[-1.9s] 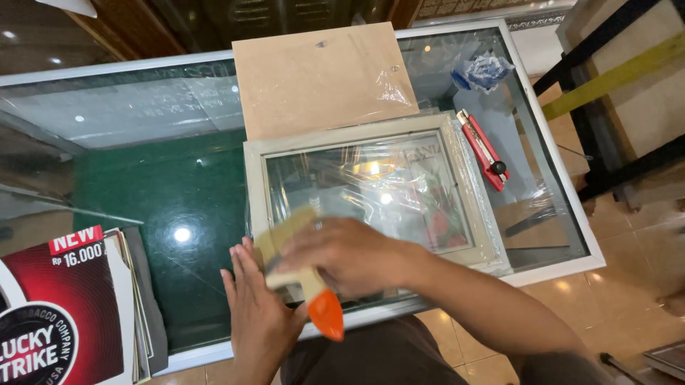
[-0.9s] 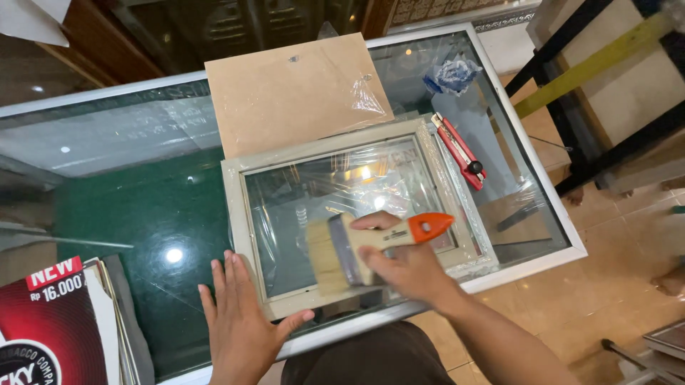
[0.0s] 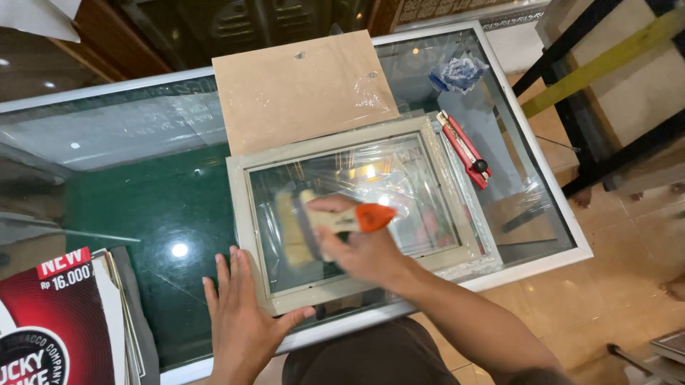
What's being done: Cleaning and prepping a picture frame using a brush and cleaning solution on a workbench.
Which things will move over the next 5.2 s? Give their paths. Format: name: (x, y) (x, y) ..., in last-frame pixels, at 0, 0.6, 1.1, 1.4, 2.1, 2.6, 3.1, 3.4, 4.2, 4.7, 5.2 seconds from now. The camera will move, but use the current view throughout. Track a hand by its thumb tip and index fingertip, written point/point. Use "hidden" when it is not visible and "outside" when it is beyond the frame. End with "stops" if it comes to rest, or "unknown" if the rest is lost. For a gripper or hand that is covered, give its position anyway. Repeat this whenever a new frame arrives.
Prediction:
wide paintbrush with orange-tipped wooden handle: (326, 222) (365, 237) (365, 184) (323, 198) (285, 173) (476, 119) (441, 236) (406, 189) (329, 169) (347, 272) (309, 303)
left hand: (313, 310)/(239, 252) (327, 250)/(261, 184) (250, 230)/(230, 192) (256, 229)/(247, 192) (256, 228)/(244, 192) (257, 225)/(247, 193) (254, 226)/(242, 196) (254, 228)/(244, 197) (257, 227)/(243, 197) (254, 225)/(236, 193) (241, 225)/(231, 192)
right hand: (319, 232)/(309, 211) (354, 237)/(342, 221) (349, 187)/(349, 156) (311, 204)/(305, 181) (274, 180)/(266, 151) (466, 127)/(467, 108) (462, 247)/(429, 229) (409, 200)/(388, 181) (340, 178)/(320, 167) (355, 277)/(326, 273) (324, 312)/(301, 322)

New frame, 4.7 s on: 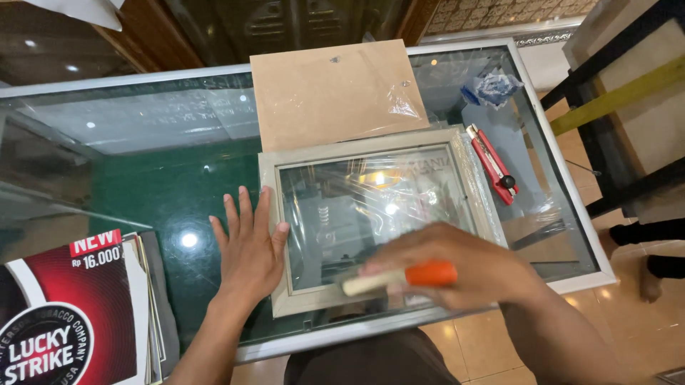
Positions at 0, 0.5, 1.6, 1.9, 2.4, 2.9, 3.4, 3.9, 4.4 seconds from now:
wide paintbrush with orange-tipped wooden handle: (383, 278) (338, 305) (488, 150) (440, 160) (417, 197) (446, 210) (506, 224) (448, 164) (494, 283)
left hand: (282, 223)/(266, 190) (268, 222)/(261, 189) (274, 224)/(262, 192) (274, 224)/(263, 192) (273, 221)/(262, 191) (274, 223)/(262, 190) (274, 222)/(263, 190) (333, 311)/(272, 237) (335, 311)/(271, 236)
right hand: (390, 283)/(362, 277) (352, 315)/(331, 323) (479, 159)/(464, 138) (415, 178)/(411, 152) (410, 202)/(393, 181) (430, 219)/(427, 186) (495, 229)/(474, 201) (447, 175)/(441, 156) (505, 294)/(474, 273)

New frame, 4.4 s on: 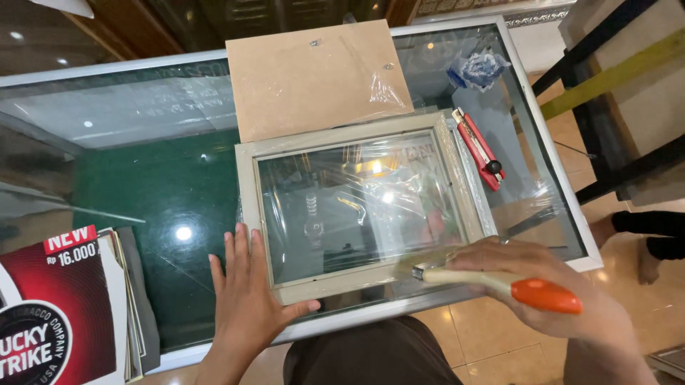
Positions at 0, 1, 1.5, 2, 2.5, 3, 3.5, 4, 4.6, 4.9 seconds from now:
wide paintbrush with orange-tipped wooden handle: (471, 276) (323, 197) (291, 187) (359, 182) (437, 137) (303, 214) (469, 198) (478, 219) (425, 177) (470, 279)
left hand: (319, 306)/(251, 232) (316, 298)/(242, 234) (317, 296)/(237, 233) (321, 298)/(244, 233) (316, 294)/(252, 231) (319, 297)/(236, 233) stops
right hand: (482, 287)/(451, 266) (347, 218)/(311, 196) (298, 190)/(276, 193) (348, 181)/(340, 147) (424, 142)/(416, 127) (289, 216)/(283, 195) (454, 195)/(461, 174) (464, 223)/(458, 201) (422, 196)/(414, 170) (468, 291)/(442, 272)

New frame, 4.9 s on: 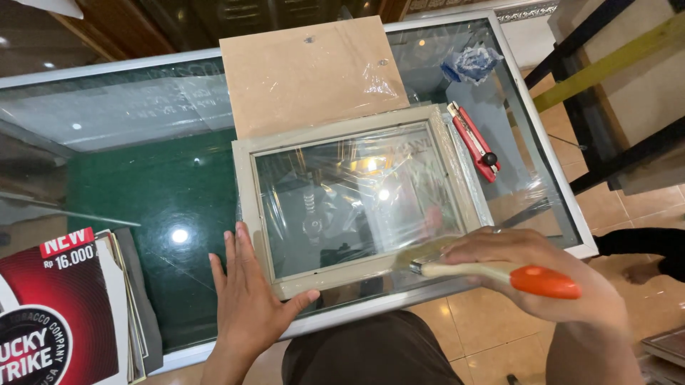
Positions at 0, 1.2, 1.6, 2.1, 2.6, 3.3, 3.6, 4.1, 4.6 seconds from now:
wide paintbrush with orange-tipped wooden handle: (471, 269) (331, 263) (288, 184) (376, 261) (497, 208) (544, 212) (387, 283) (296, 219) (266, 128)
left hand: (320, 292)/(239, 229) (319, 295)/(240, 230) (321, 294)/(238, 231) (295, 302)/(241, 231) (322, 297)/(240, 231) (320, 299)/(240, 228) (381, 303)/(376, 219) (305, 235)/(293, 233) (271, 133)/(262, 125)
right hand: (469, 281)/(443, 263) (350, 283)/(303, 265) (297, 198)/(270, 186) (377, 276)/(359, 244) (472, 203)/(483, 183) (526, 205)/(535, 184) (399, 302)/(385, 282) (339, 292)/(338, 271) (338, 282)/(331, 257)

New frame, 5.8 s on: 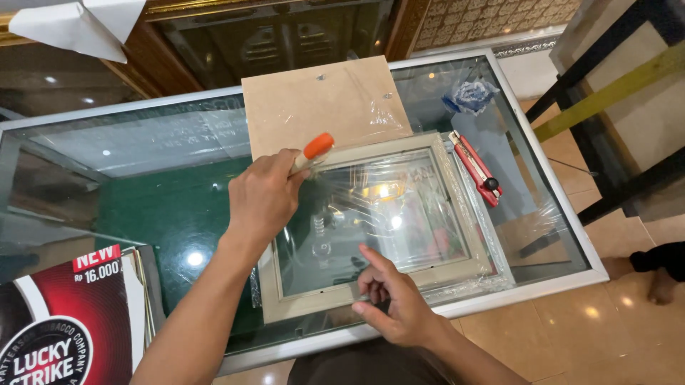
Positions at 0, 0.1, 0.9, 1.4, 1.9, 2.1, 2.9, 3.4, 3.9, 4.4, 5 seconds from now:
wide paintbrush with orange-tipped wooden handle: (300, 164) (305, 171) (327, 148) (273, 175) (302, 267) (281, 236) (387, 270) (452, 268) (469, 264) (388, 298) (435, 281)
left hand: (303, 170)/(296, 158) (308, 176)/(300, 166) (332, 160)/(310, 146) (287, 182)/(271, 159) (309, 289)/(296, 255) (285, 294)/(235, 236) (286, 309)/(247, 239) (290, 310)/(266, 265) (266, 316)/(245, 350) (330, 321)/(327, 304) (259, 283)/(225, 243)
right hand: (355, 304)/(362, 248) (364, 305)/(375, 239) (366, 306)/(376, 247) (368, 301)/(374, 245) (312, 290)/(290, 247) (299, 249)/(306, 247) (389, 286)/(384, 249) (452, 276)/(451, 249) (469, 266)/(470, 245) (388, 304)/(382, 280) (425, 285)/(416, 247)

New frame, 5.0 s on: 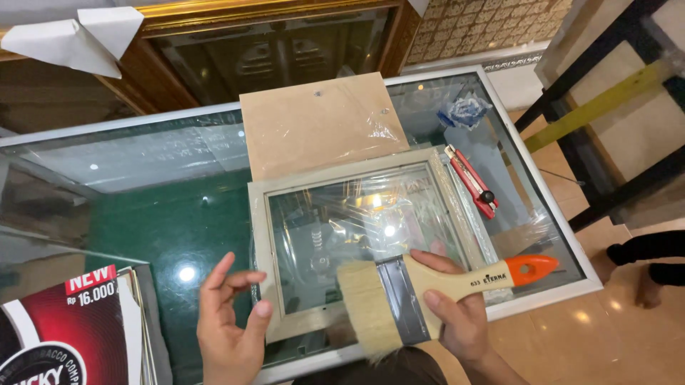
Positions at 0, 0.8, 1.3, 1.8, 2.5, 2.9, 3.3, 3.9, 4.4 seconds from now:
wide paintbrush with orange-tipped wooden handle: (439, 291) (387, 224) (359, 188) (423, 174) (396, 218) (410, 191) (293, 235) (494, 232) (341, 244)
left hand: (264, 298)/(228, 257) (318, 312)/(258, 256) (330, 332)/(262, 257) (323, 329)/(259, 257) stops

